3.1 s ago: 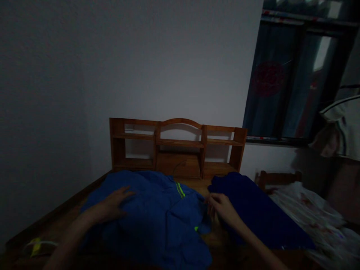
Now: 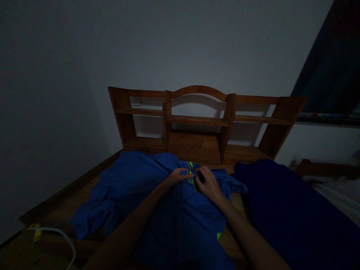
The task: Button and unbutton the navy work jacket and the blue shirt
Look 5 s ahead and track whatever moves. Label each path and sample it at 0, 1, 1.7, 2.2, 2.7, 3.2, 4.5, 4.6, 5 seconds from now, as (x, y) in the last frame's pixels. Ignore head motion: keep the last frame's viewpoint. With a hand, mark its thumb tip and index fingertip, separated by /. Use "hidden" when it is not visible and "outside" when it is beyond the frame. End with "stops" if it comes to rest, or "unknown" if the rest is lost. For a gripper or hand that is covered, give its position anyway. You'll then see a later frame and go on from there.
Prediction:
blue shirt with neon stripes: (169, 204) (168, 204) (168, 204) (168, 204) (169, 204) (177, 204) stops
right hand: (198, 176)/(194, 173) (198, 177)/(195, 174) (197, 177)/(194, 172) (198, 176)/(194, 174) (212, 169)/(210, 164) (209, 170)/(209, 163) (198, 176)/(195, 173) stops

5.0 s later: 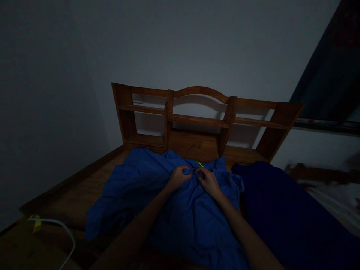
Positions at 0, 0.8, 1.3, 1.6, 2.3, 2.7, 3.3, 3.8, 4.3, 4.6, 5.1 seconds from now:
blue shirt with neon stripes: (174, 202) (174, 204) (181, 201) (180, 199) (179, 202) (179, 202) (179, 202) (180, 203) (185, 201) stops
left hand: (191, 174)/(192, 172) (192, 170)/(194, 172) (190, 169)/(191, 165) (191, 175)/(188, 172) (193, 177)/(192, 176) (190, 176)/(190, 173) (189, 175)/(191, 174) (190, 170)/(192, 173) (188, 171)/(188, 167) (189, 172)/(185, 173) (192, 171)/(192, 172)
right hand: (199, 176)/(195, 172) (197, 174)/(195, 170) (214, 166)/(215, 165) (209, 170)/(208, 165) (194, 176)/(195, 173) (195, 176)/(195, 175) (196, 175)/(195, 175) (196, 174)/(198, 173) (212, 169)/(213, 171) (209, 170)/(207, 169) (199, 172)/(197, 172)

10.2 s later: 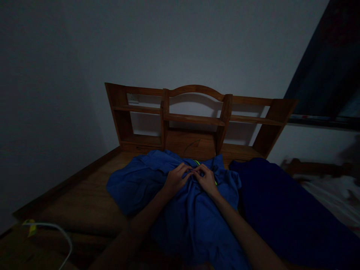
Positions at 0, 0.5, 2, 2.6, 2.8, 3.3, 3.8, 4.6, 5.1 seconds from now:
left hand: (191, 174)/(193, 169) (189, 172)/(191, 168) (188, 171)/(187, 168) (190, 171)/(188, 167) (188, 169)/(186, 162) (182, 166)/(179, 164) (188, 170)/(186, 166) (189, 169)/(186, 166) unknown
right hand: (194, 171)/(194, 173) (194, 170)/(193, 172) (192, 173)/(191, 169) (198, 170)/(195, 166) (208, 164)/(207, 162) (203, 170)/(202, 162) (194, 174)/(192, 167) (196, 169)/(195, 168) (196, 169)/(195, 167)

